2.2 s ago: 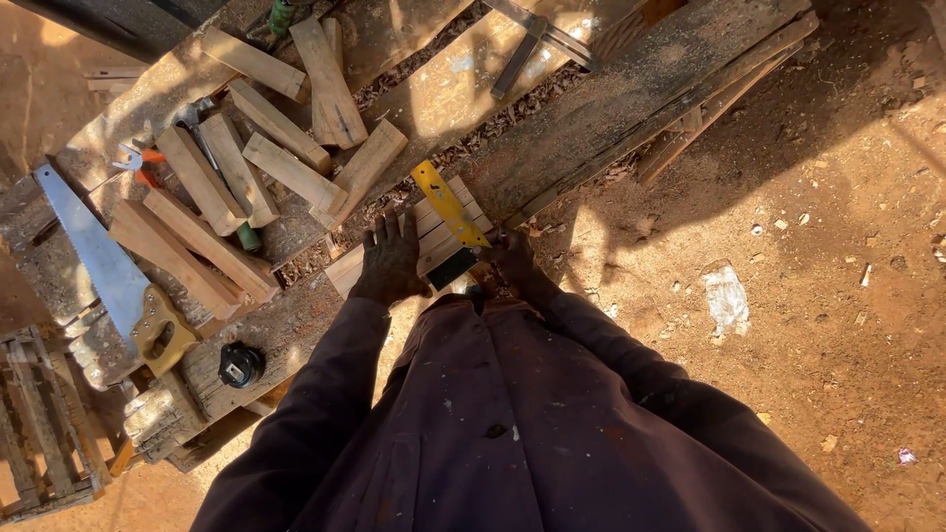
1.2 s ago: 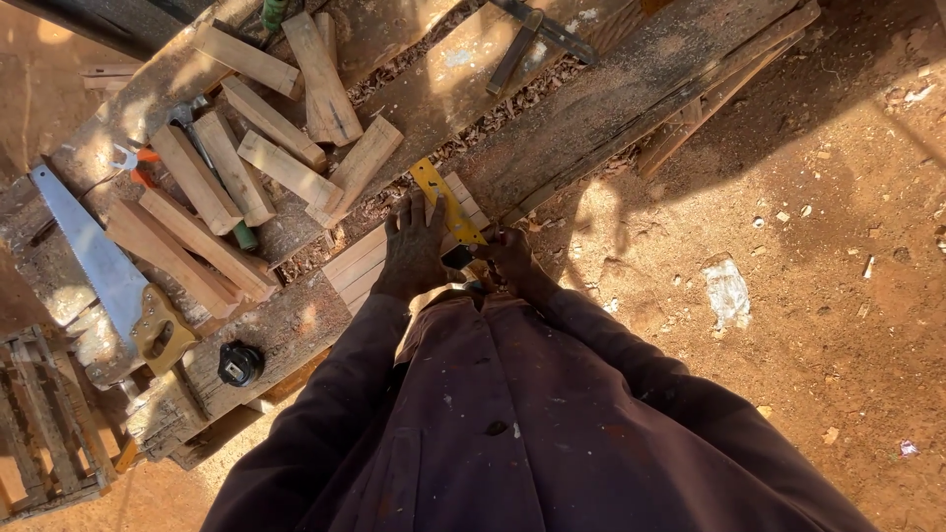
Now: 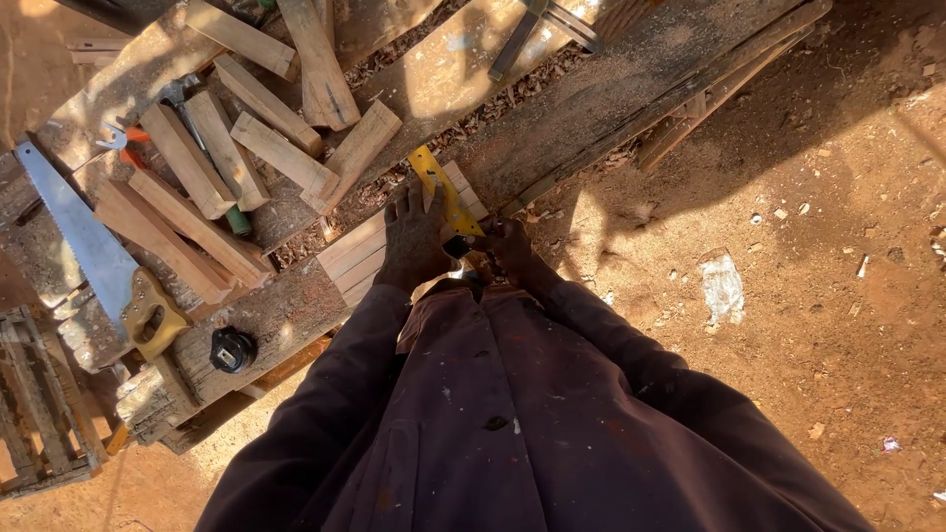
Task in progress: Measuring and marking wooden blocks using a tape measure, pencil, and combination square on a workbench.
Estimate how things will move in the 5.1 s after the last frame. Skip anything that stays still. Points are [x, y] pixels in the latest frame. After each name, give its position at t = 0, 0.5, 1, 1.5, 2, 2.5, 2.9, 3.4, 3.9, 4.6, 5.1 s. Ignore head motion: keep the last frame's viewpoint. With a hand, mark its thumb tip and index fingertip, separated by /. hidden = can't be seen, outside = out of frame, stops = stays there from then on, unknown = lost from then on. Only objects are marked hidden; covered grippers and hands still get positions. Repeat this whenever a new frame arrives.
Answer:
red pencil: hidden hidden hidden hidden [488, 198] [456, 178] [457, 176] [440, 154] [454, 185] [466, 208] [476, 217]
left hand: [458, 271]/[440, 186] [454, 269]/[439, 183] [452, 271]/[440, 182] [454, 269]/[442, 186] [447, 255]/[442, 188] [449, 252]/[444, 190] [447, 257]/[443, 188] [442, 240]/[443, 188] [450, 263]/[444, 191] stops
right hand: [466, 228]/[469, 236] [466, 229]/[473, 226] [479, 239]/[482, 237] [499, 213]/[503, 228] [475, 185]/[489, 205] [442, 162]/[459, 181] [441, 160]/[459, 179] [428, 141]/[441, 159] [446, 190]/[445, 189] [458, 214]/[458, 216] [467, 219]/[461, 219]

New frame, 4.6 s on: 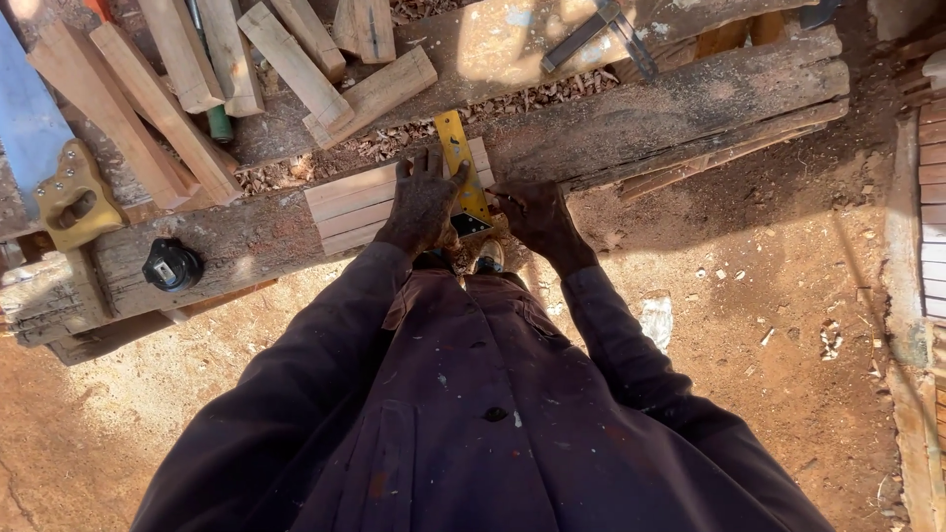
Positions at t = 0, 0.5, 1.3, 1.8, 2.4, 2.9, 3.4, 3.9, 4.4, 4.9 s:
yellow try square with black handle: [463, 171] [462, 173] [459, 170] [453, 166] [480, 137] [381, 123] [320, 205] [306, 228] [313, 229] [320, 227]
red pencil: [500, 195] [503, 207] [495, 221] hidden hidden [467, 72] [296, 104] [270, 143] stops
pale loose wooden block: [371, 98] [371, 98] [371, 98] [371, 98] [410, 68] [426, 55] stops
left hand: [449, 237]/[464, 165] [448, 236]/[465, 165] [440, 221]/[461, 164] [392, 163]/[366, 132] [361, 92]/[338, 73] [268, 217]/[280, 225] [398, 234]/[405, 240] [328, 164]/[324, 166] [323, 169]/[319, 162] [340, 163]/[334, 160]
right hand: [490, 198]/[488, 200] [494, 206]/[488, 204] [475, 213]/[489, 225] [468, 219]/[474, 217] [494, 195]/[497, 192] [436, 97]/[433, 87] [300, 143]/[291, 146] [279, 176]/[274, 176] [284, 179]/[279, 176] [284, 184]/[278, 180]

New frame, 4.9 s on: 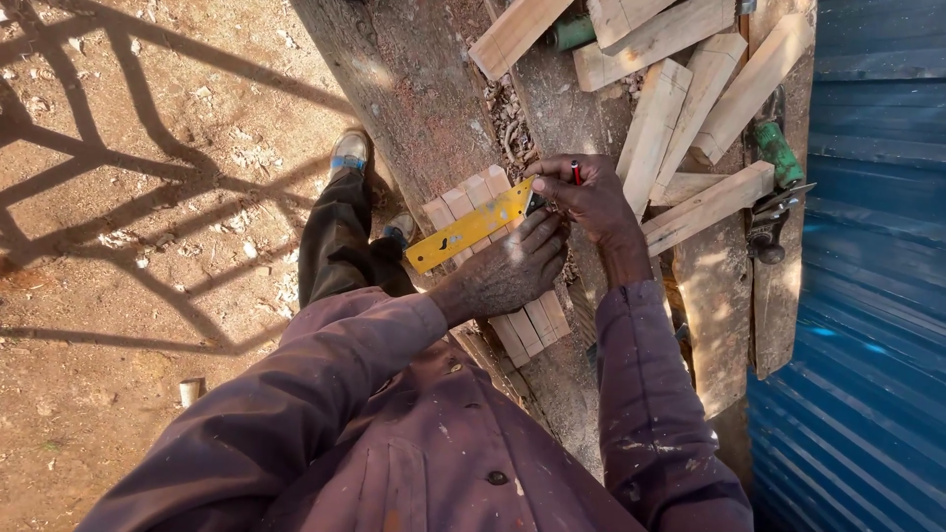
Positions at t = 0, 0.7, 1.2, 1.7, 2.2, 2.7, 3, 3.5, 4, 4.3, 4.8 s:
yellow try square with black handle: [475, 226] [474, 224] [472, 225] [475, 223] [456, 238] [456, 236] [460, 234] [460, 233] stops
red pencil: [575, 171] [577, 172] [576, 170] [534, 186] [485, 204] [482, 205] [493, 200] [489, 198] [507, 188] [497, 198] [512, 182]
left hand: [567, 264]/[565, 249] [561, 291]/[560, 248] [567, 294]/[563, 247] [566, 302]/[561, 248] [563, 297]/[561, 244] [542, 295]/[541, 243] [488, 295]/[488, 247] [551, 307]/[552, 254] [559, 305]/[558, 256] [554, 276]/[545, 236] [566, 295]/[562, 247]
right hand: [528, 183]/[528, 167] [528, 181]/[528, 167] [527, 179]/[527, 165] [603, 152]/[572, 146] [479, 199]/[472, 209] [477, 200]/[469, 207] [491, 195]/[482, 205] [486, 187]/[482, 198] [501, 176]/[492, 185] [491, 187]/[487, 195] [508, 170]/[502, 183]

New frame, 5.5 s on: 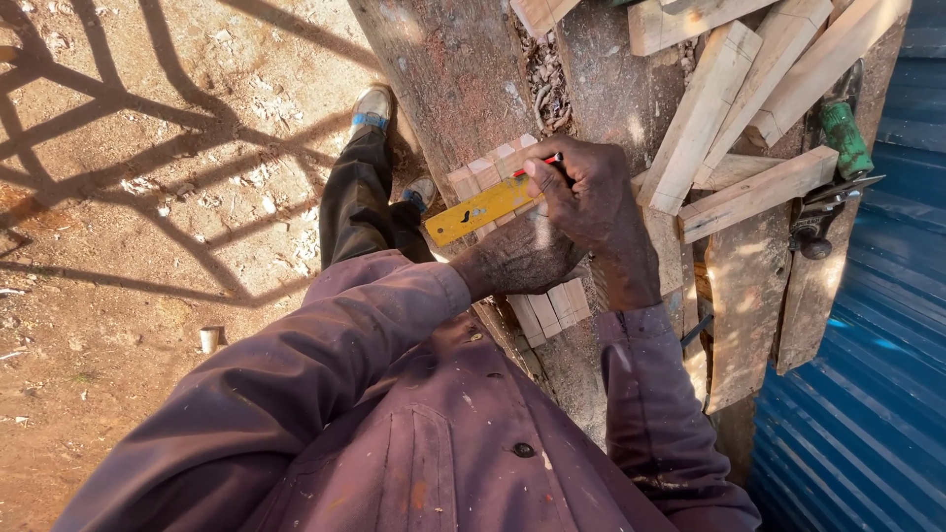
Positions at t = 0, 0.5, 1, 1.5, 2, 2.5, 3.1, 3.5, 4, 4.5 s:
yellow try square with black handle: [489, 205] [491, 206] [493, 203] [502, 198] [594, 275] [558, 183] [614, 98] [613, 76] [627, 60] [647, 68]
red pencil: [538, 166] [557, 159] [570, 154] [617, 144] [722, 346] [681, 423] [594, 408] [524, 451] [533, 439] [532, 435]
left hand: [587, 278]/[581, 230] [596, 280]/[599, 228] [600, 275]/[593, 226] [620, 292]/[606, 246] [622, 412]/[603, 355] [581, 323]/[574, 304] [588, 157]/[558, 145] [590, 103]/[588, 73] [597, 54]/[592, 45] [615, 50]/[633, 40]
right hand: [530, 149]/[522, 159] [552, 151]/[545, 164] [565, 149]/[555, 152] [590, 164]/[601, 135] [689, 340]/[701, 335] [640, 408]/[653, 397] [576, 403]/[572, 393] [511, 442]/[513, 431] [520, 433]/[520, 424] [517, 426]/[517, 419]

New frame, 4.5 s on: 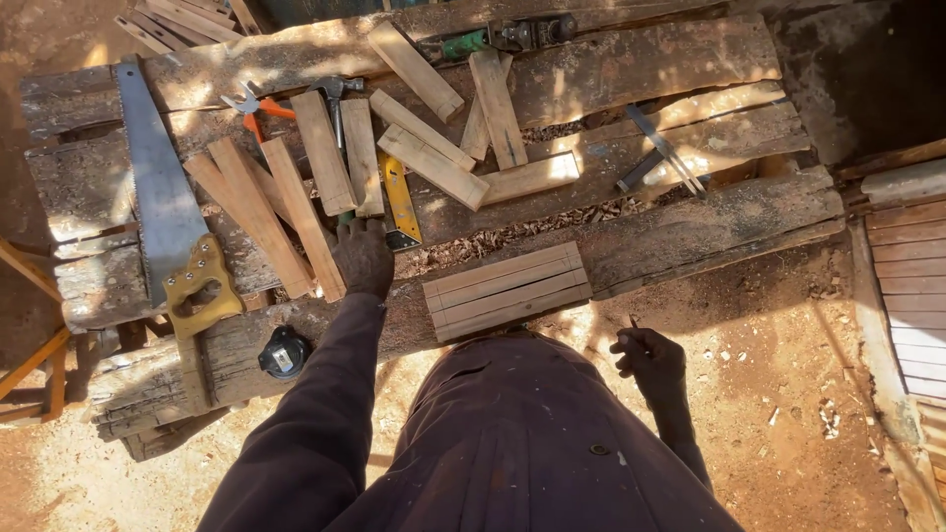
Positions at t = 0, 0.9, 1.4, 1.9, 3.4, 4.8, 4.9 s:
red pencil: [637, 327] hidden hidden hidden [732, 178] hidden hidden
bundle of side-by-side wooden blocks: [506, 284] [503, 279] [457, 253] [457, 259] [463, 254] stops
marked wooden block: [514, 312] [513, 306] [470, 278] [467, 284] [509, 297] stops
dark sliding bevel gauge: [661, 152] [661, 152] [661, 152] [661, 152] [670, 148] [579, 272] [577, 272]
left hand: [377, 242]/[374, 230] [507, 328]/[510, 256] [472, 300]/[457, 235] [505, 303]/[502, 262] [561, 305]/[546, 276] [597, 310]/[597, 262] [590, 312]/[597, 265]
right hand: [622, 338]/[621, 334] [622, 343]/[620, 335] [647, 358]/[644, 350] [700, 279]/[691, 275] [722, 183]/[722, 183] [633, 321]/[631, 316] [631, 322]/[627, 315]

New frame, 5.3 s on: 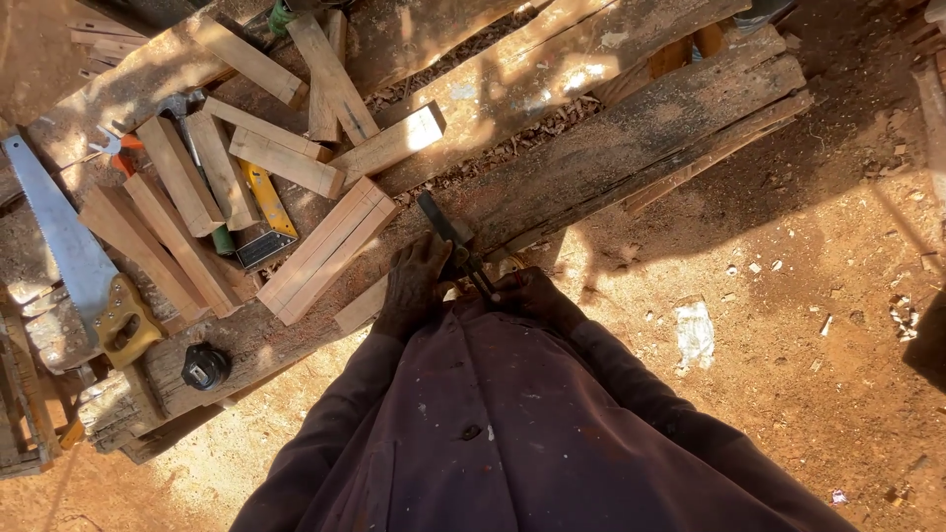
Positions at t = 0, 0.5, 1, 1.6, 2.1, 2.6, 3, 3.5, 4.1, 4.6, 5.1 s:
red pencil: hidden hidden hidden hidden hidden hidden hidden [463, 225] [470, 259] hidden hidden
right hand: [493, 297]/[492, 288] [481, 300]/[482, 290] [479, 301]/[480, 291] [482, 298]/[482, 291] [486, 301]/[482, 292] [493, 301]/[483, 291] [503, 246]/[497, 263] [451, 215]/[468, 225] [477, 254]/[476, 261] [480, 256]/[481, 263] [490, 260]/[487, 268]

